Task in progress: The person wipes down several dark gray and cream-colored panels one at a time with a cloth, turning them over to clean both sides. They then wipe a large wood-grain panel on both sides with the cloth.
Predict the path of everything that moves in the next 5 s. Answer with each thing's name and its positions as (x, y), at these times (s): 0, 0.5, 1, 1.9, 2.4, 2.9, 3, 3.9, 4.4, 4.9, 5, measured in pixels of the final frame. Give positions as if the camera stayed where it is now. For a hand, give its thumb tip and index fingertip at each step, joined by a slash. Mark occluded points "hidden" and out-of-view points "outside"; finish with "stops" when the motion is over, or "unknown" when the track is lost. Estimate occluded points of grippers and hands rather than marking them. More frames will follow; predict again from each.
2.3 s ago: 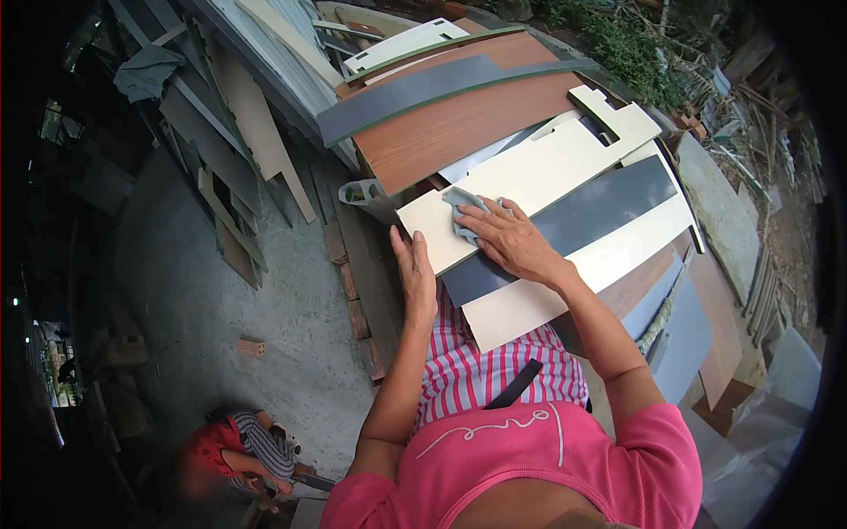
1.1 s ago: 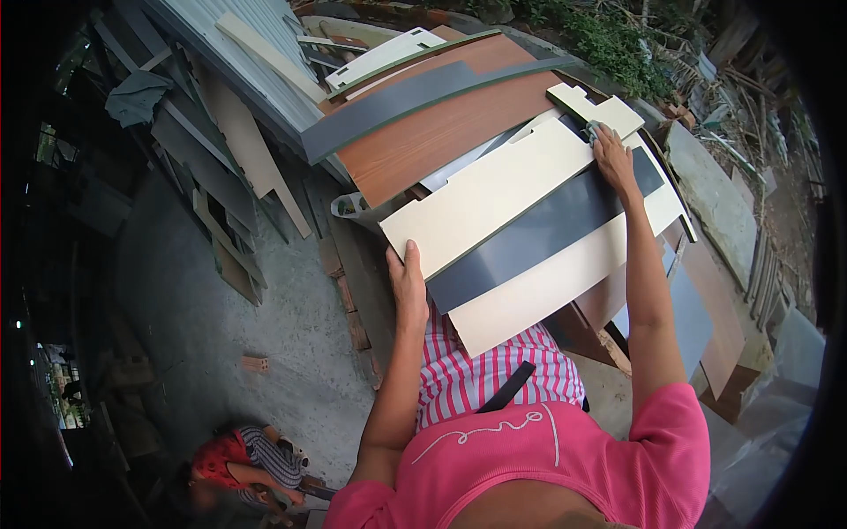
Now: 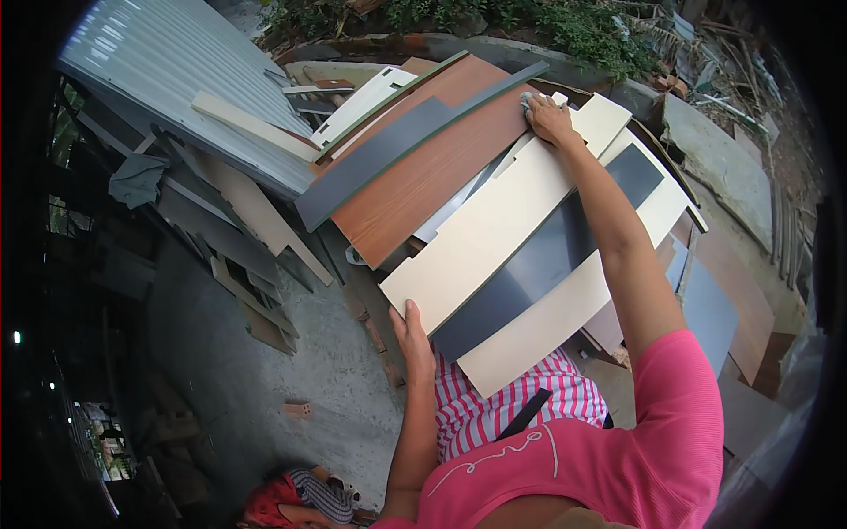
light blue-gray wiping cloth: (528, 102) (585, 101) (619, 109) (438, 269) (436, 230) (510, 176) (463, 220) (524, 186) (382, 281) (419, 272) (411, 257)
cream panel with notches and cutout: (500, 218) (504, 220) (504, 218) (491, 225) (489, 224) (480, 237) (487, 235) (482, 238) (489, 227) (483, 235) (483, 233)
left hand: (408, 301)/(399, 295) (406, 301)/(398, 295) (406, 300)/(400, 291) (390, 305)/(405, 288) (392, 302)/(406, 288) (392, 304)/(408, 294) (393, 303)/(408, 293) (392, 304)/(407, 292) (385, 310)/(404, 292) (391, 304)/(403, 288) (392, 303)/(404, 289)
right hand: (531, 113)/(530, 97) (585, 111)/(586, 96) (611, 113)/(622, 106) (453, 293)/(443, 267) (451, 246)/(438, 225) (512, 196)/(511, 171) (475, 243)/(467, 218) (525, 209)/(528, 183) (397, 301)/(381, 282) (435, 291)/(420, 271) (425, 278)/(413, 257)

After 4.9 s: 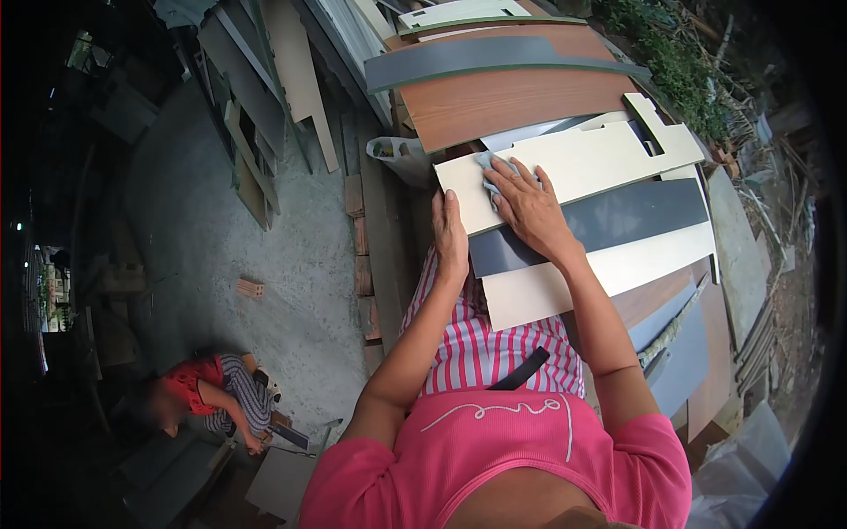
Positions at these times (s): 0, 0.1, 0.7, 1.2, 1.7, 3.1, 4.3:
light blue-gray wiping cloth: (488, 172) (485, 154) (515, 157) (537, 171) (558, 127) (583, 141) (620, 125)
cream panel with notches and cutout: (566, 168) (567, 167) (572, 165) (570, 163) (548, 170) (556, 174) (554, 172)
right hand: (497, 198)/(490, 171) (490, 181)/(486, 156) (516, 181)/(513, 155) (538, 200)/(538, 172) (558, 148)/(561, 127) (584, 165)/(584, 140) (617, 134)/(623, 118)

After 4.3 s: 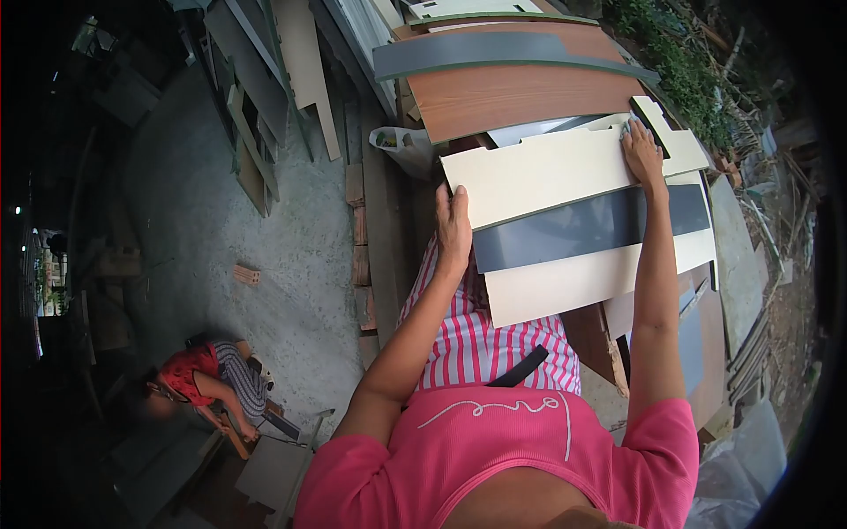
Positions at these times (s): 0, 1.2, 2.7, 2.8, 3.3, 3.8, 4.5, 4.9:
light blue-gray wiping cloth: (629, 127) (668, 156) (694, 134) (698, 140) (692, 156) (615, 159) (466, 188) (453, 151)
cream panel with notches and cutout: (562, 169) (574, 169) hidden hidden (584, 166) (562, 168) (573, 165) (580, 163)
right hand: (625, 135)/(632, 120) (663, 166)/(672, 154) (687, 136)/(694, 131) (691, 138)/(699, 136) (681, 151)/(695, 156) (602, 177)/(617, 161) (480, 222)/(467, 193) (464, 183)/(454, 155)

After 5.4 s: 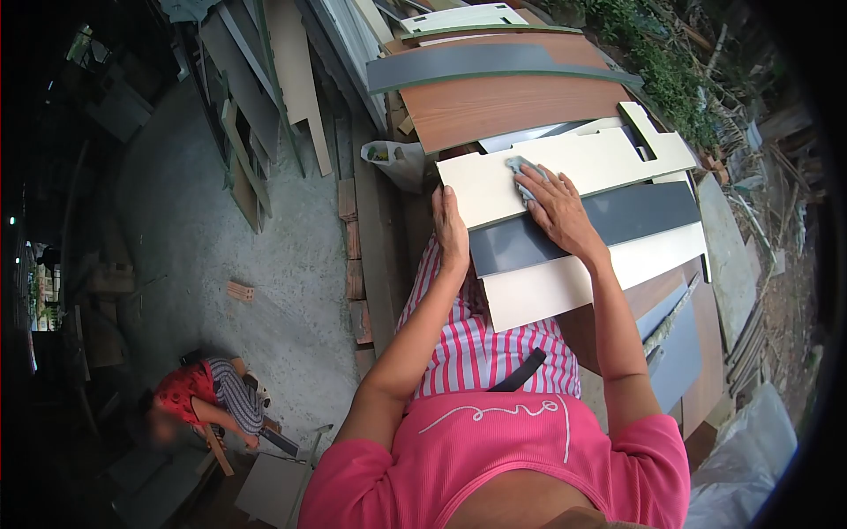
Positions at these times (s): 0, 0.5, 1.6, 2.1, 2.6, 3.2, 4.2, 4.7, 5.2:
light blue-gray wiping cloth: (523, 175) (467, 178) (592, 147) (629, 159) (609, 137) (654, 170) (625, 104) (660, 135) (685, 148)
right hand: (532, 203)/(522, 176) (480, 205)/(473, 176) (585, 168)/(590, 146) (621, 174)/(628, 157) (604, 149)/(610, 132) (649, 178)/(657, 163) (625, 107)/(627, 99) (657, 140)/(663, 131) (682, 149)/(691, 147)

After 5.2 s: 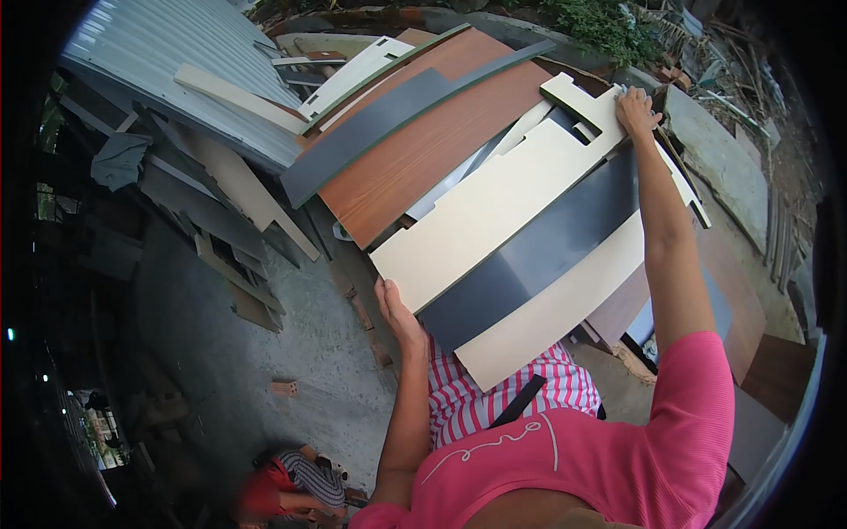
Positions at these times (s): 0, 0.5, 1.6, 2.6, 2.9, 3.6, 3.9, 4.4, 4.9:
light blue-gray wiping cloth: (623, 93) (619, 112) (563, 150) (560, 149) (559, 151) hidden hidden hidden hidden
cream panel with notches and cutout: (503, 200) (498, 207) (472, 219) (471, 231) (473, 227) (472, 220) (468, 227) (472, 225) (495, 216)
left hand: (385, 282)/(388, 268) (386, 279)/(388, 263) (387, 276)/(390, 261) (392, 297)/(388, 284) (412, 301)/(417, 295) (403, 299)/(419, 291) (410, 301)/(406, 290) (428, 306)/(407, 291) (330, 261)/(332, 254)
right hand: (620, 96)/(630, 87) (614, 117)/(628, 107) (559, 165)/(565, 144) stops

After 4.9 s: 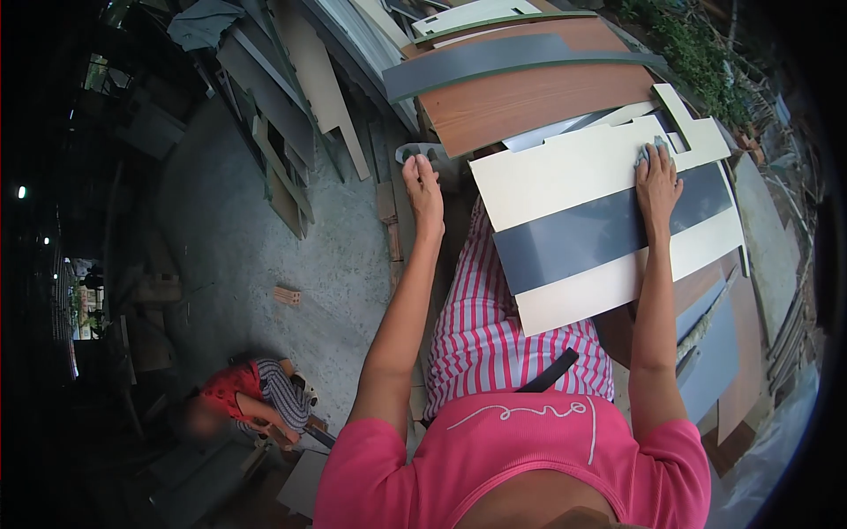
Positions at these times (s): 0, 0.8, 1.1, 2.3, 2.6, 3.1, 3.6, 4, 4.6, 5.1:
light blue-gray wiping cloth: hidden hidden (656, 146) (653, 150) (672, 156) (652, 166) (424, 242) (579, 145) (553, 184) (679, 117)
dark gray panel with narrow extension: (496, 56) (515, 50) (534, 64) (519, 198) (524, 207) (530, 209) (535, 204) (519, 217) (527, 210) (537, 204)
left hand: (419, 157)/(415, 157) (383, 73)/(394, 80) (408, 107)/(410, 103) (444, 297)/(442, 268) (432, 293)/(432, 263) (415, 265)/(433, 248) (380, 264)/(415, 242) (388, 260)/(417, 237) (416, 253)/(434, 243) (415, 253)/(431, 245)

